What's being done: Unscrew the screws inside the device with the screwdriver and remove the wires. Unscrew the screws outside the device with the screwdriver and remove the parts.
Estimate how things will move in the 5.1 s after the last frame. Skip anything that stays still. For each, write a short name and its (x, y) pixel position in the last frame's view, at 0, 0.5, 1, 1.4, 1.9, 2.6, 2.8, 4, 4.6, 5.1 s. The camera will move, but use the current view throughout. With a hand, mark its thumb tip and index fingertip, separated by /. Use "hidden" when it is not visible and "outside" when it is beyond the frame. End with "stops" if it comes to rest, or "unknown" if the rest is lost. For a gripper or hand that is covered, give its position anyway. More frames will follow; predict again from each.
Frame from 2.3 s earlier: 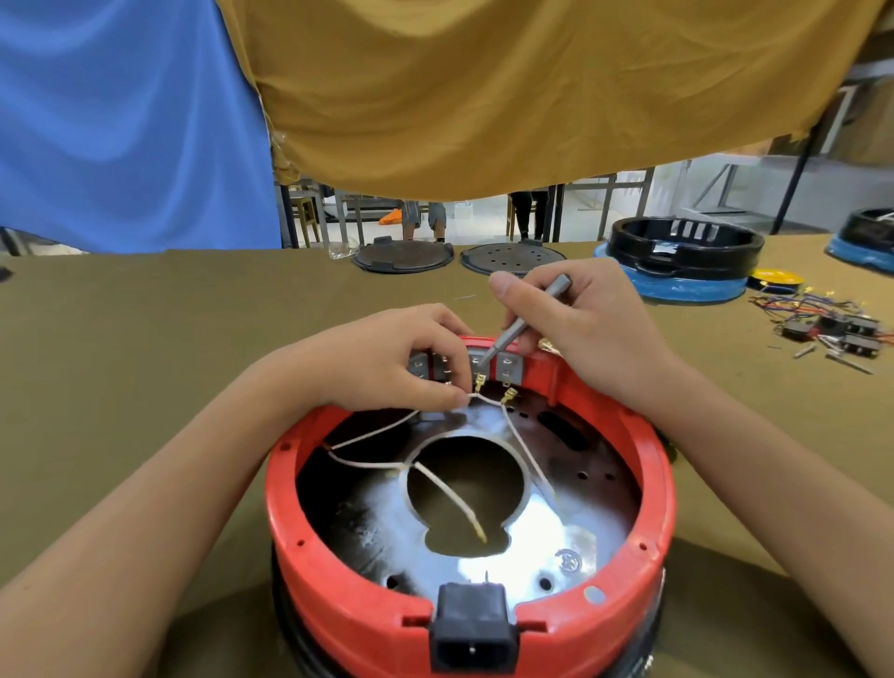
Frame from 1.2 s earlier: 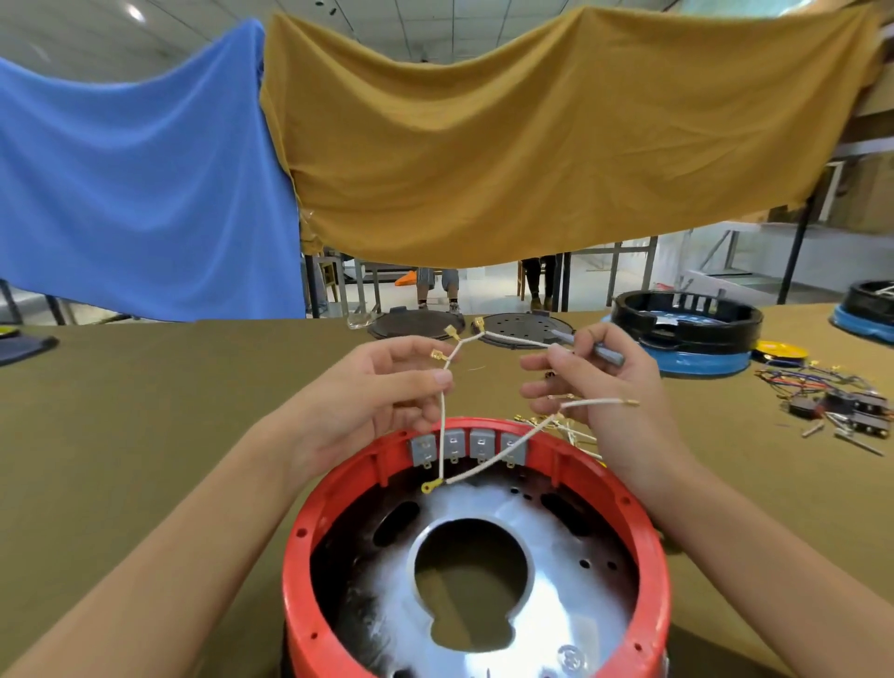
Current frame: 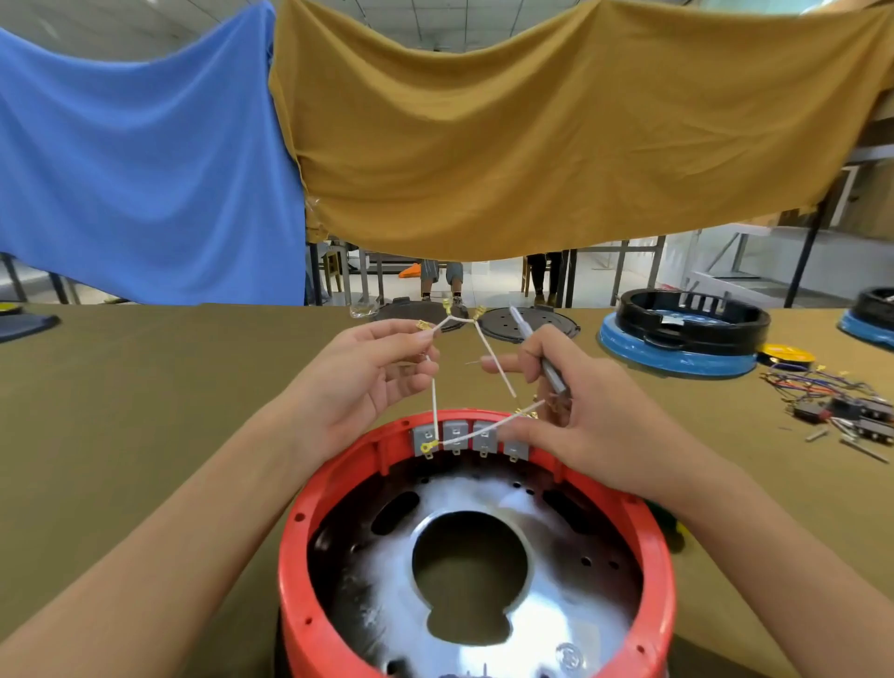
red round appliance base: (475, 566) (475, 566) (468, 557) (466, 560) (428, 549) (418, 527) (414, 514) (439, 581) stops
white wire with brass terminals: (433, 361) (563, 357) (545, 406) (545, 406) (545, 406) (545, 406) hidden hidden hidden hidden
slim gray metal screwdriver: (539, 352) (618, 347) (617, 385) (572, 362) (552, 373) (554, 371) (568, 368) (481, 362) (467, 376) (441, 385)
black power socket: (467, 670) (467, 670) (467, 670) (467, 670) (467, 670) (467, 670) (467, 670) (439, 429) (442, 418) (441, 417)
left hand: (435, 341)/(435, 337) (458, 375)/(456, 364) (458, 425)/(467, 408) (438, 432)/(456, 415) (417, 411)/(427, 404) (384, 391)/(380, 393) (360, 393)/(358, 388) (412, 428)/(416, 436) (414, 426)/(422, 436) (410, 423)/(433, 424)
right hand: (490, 434)/(534, 388) (577, 348)/(596, 365) (560, 428)/(595, 389) (526, 381)/(540, 382) (507, 417)/(527, 393) (508, 423)/(529, 390) (515, 398)/(538, 382) (451, 420)/(470, 384) (423, 425)/(456, 391) (421, 428)/(437, 396)

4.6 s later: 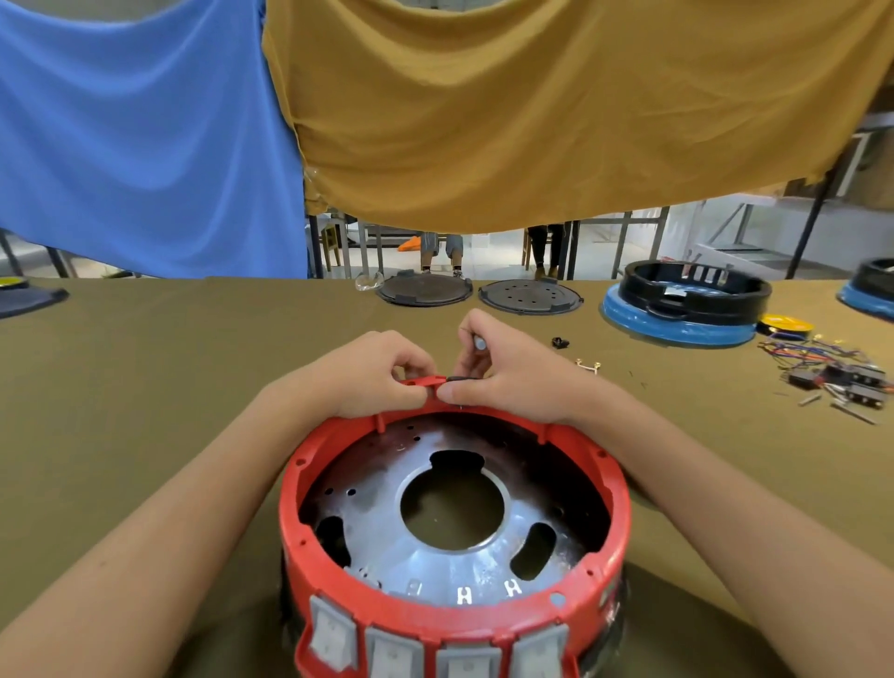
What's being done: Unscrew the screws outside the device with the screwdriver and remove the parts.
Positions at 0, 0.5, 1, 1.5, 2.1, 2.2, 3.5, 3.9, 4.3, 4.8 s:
slim gray metal screwdriver: (479, 343) (455, 352) (463, 341) (461, 338) (474, 335) (462, 346) (457, 354) (458, 352) (458, 345) (451, 339)
left hand: (428, 390)/(435, 400) (425, 387)/(446, 388) (429, 381)/(442, 382) stops
right hand: (437, 389)/(468, 357) (436, 392)/(450, 361) (432, 393)/(452, 352) (442, 387)/(453, 350) (436, 376)/(465, 348) (433, 395)/(457, 356) (439, 389)/(452, 363) (433, 391)/(451, 362) (439, 394)/(450, 370) (441, 401)/(444, 376)

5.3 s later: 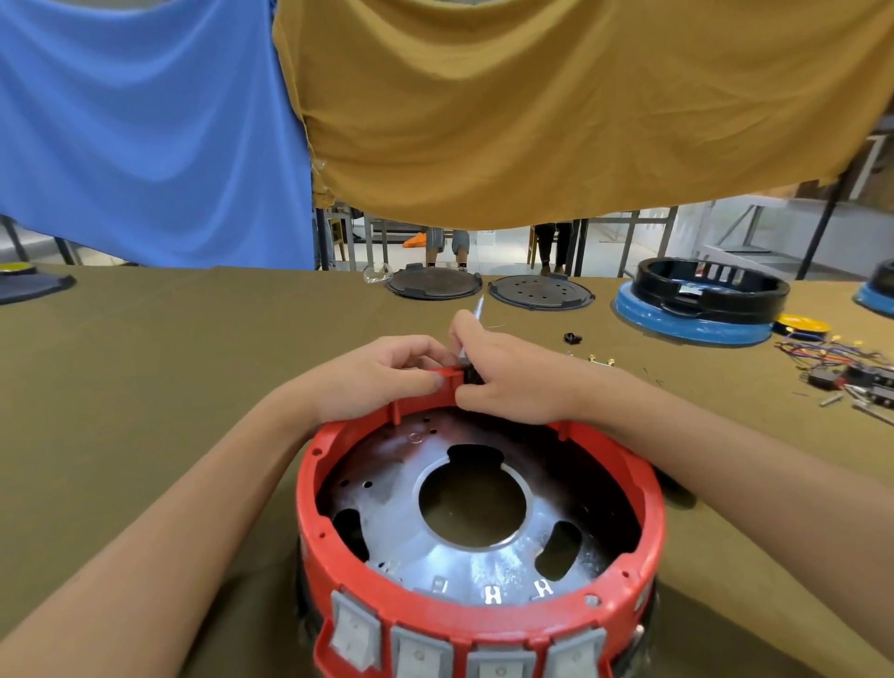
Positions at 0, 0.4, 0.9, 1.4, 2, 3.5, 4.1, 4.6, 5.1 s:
red round appliance base: (481, 528) (477, 523) (487, 519) (468, 538) (461, 551) (444, 563) stops
slim gray metal screwdriver: (472, 327) (490, 325) (514, 323) (519, 339) (511, 353) (512, 390) hidden hidden (517, 371)
left hand: (446, 379)/(463, 372) (438, 375)/(456, 361) (444, 375)/(462, 363) (452, 390)/(474, 380) (457, 393)/(483, 388) (466, 404)/(493, 391) stops
right hand: (449, 389)/(460, 362) (516, 277)/(478, 285) (497, 309)/(498, 327) (509, 306)/(500, 350) (495, 323)/(493, 366) (490, 374)/(503, 403) (480, 407)/(507, 408) (484, 387)/(494, 410) (492, 357)/(505, 383)

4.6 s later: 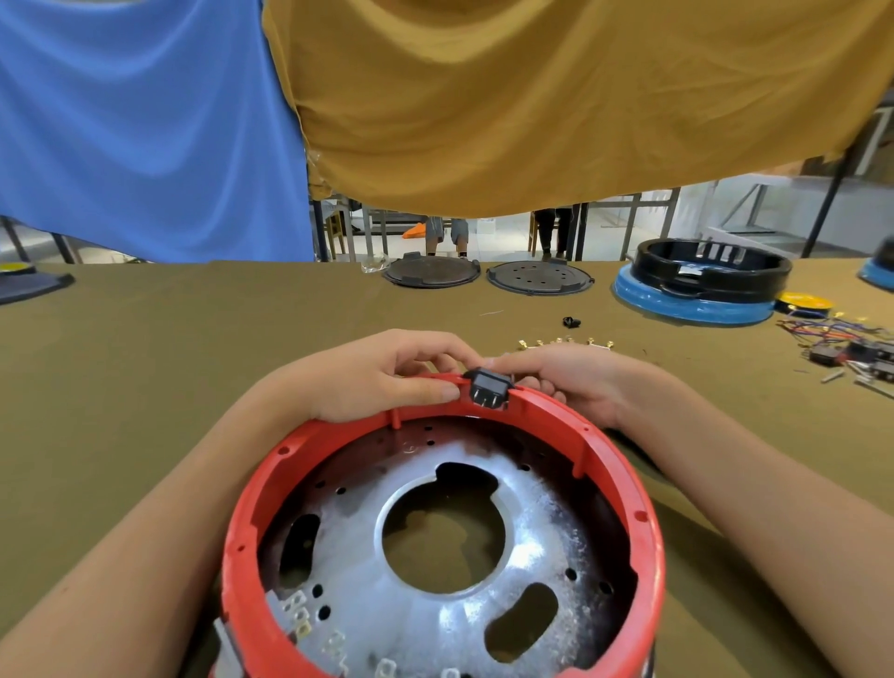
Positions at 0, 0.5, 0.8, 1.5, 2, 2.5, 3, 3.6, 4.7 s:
red round appliance base: (443, 545) (441, 546) (462, 515) (475, 517) (472, 515) (475, 511) (466, 503) (467, 492) (481, 468)
slim gray metal screwdriver: hidden (512, 354) (534, 281) (463, 314) (492, 283) (503, 294) (559, 302) (591, 328) hidden
black power socket: (489, 389) (489, 389) (489, 389) (465, 354) (480, 339) (480, 360) (510, 334) (591, 350) hidden
left hand: (462, 388)/(492, 373) (462, 387)/(490, 371) (447, 369)/(459, 354) (442, 372)/(450, 361) (444, 370)/(451, 360) (446, 370)/(457, 363) (438, 366)/(456, 356) (433, 361)/(444, 349) (389, 377)/(430, 337)
right hand: (479, 371)/(489, 393) (487, 341)/(500, 367) (522, 264)/(512, 291) (442, 368)/(444, 334) (450, 326)/(468, 300) (467, 353)/(483, 310) (511, 312)/(535, 293) (564, 365)/(572, 339) (540, 298)/(531, 305)

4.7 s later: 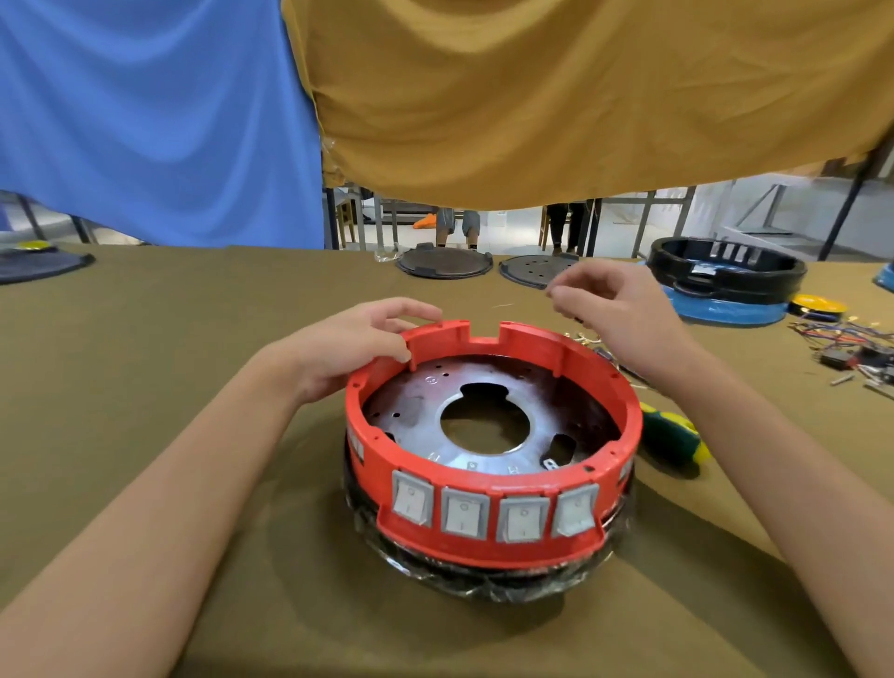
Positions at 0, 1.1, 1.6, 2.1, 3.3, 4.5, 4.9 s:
red round appliance base: (492, 454) (499, 446) (500, 450) (476, 440) stops
slim gray metal screwdriver: hidden (638, 371) (699, 355) (620, 446) (600, 414) (526, 362) (504, 361)
left hand: (405, 363)/(446, 325) (511, 479)/(482, 456) (531, 486)/(517, 436) (478, 467)/(486, 426) (514, 484)/(485, 429) stops
right hand: (555, 291)/(547, 297) (634, 388)/(654, 381) (721, 373)/(695, 352) (614, 450)/(599, 437) (609, 376)/(555, 413) (496, 338)/(511, 375) (464, 334)/(499, 375)

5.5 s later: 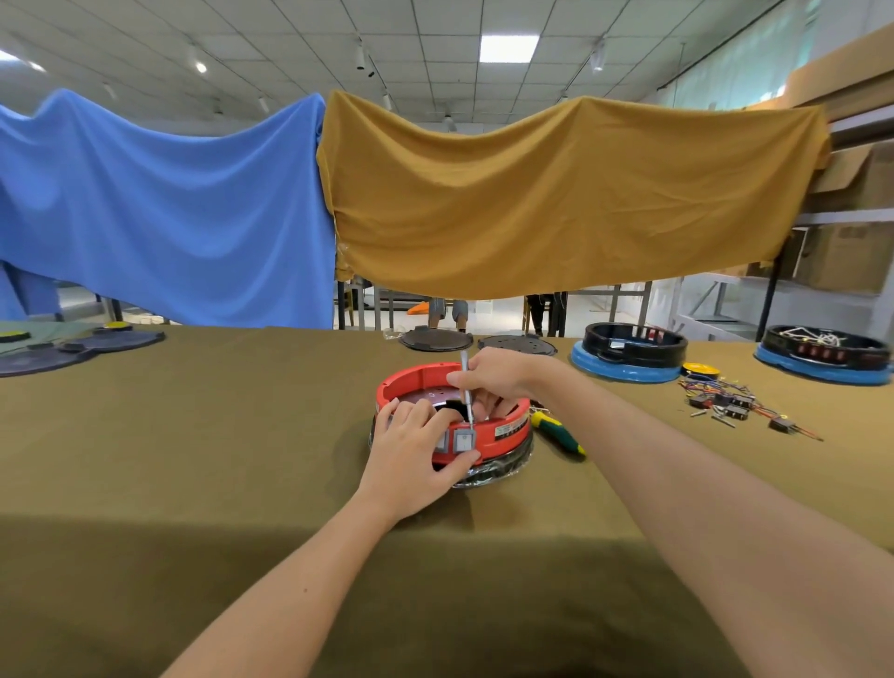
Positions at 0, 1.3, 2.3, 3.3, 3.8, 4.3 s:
slim gray metal screwdriver: (467, 387) (487, 386) (464, 387) (447, 396) (444, 395) (458, 393)
right hand: (446, 373)/(464, 396) (471, 372)/(475, 399) (448, 374)/(455, 395) (429, 385)/(446, 407) (423, 382)/(447, 408) (441, 382)/(453, 403)

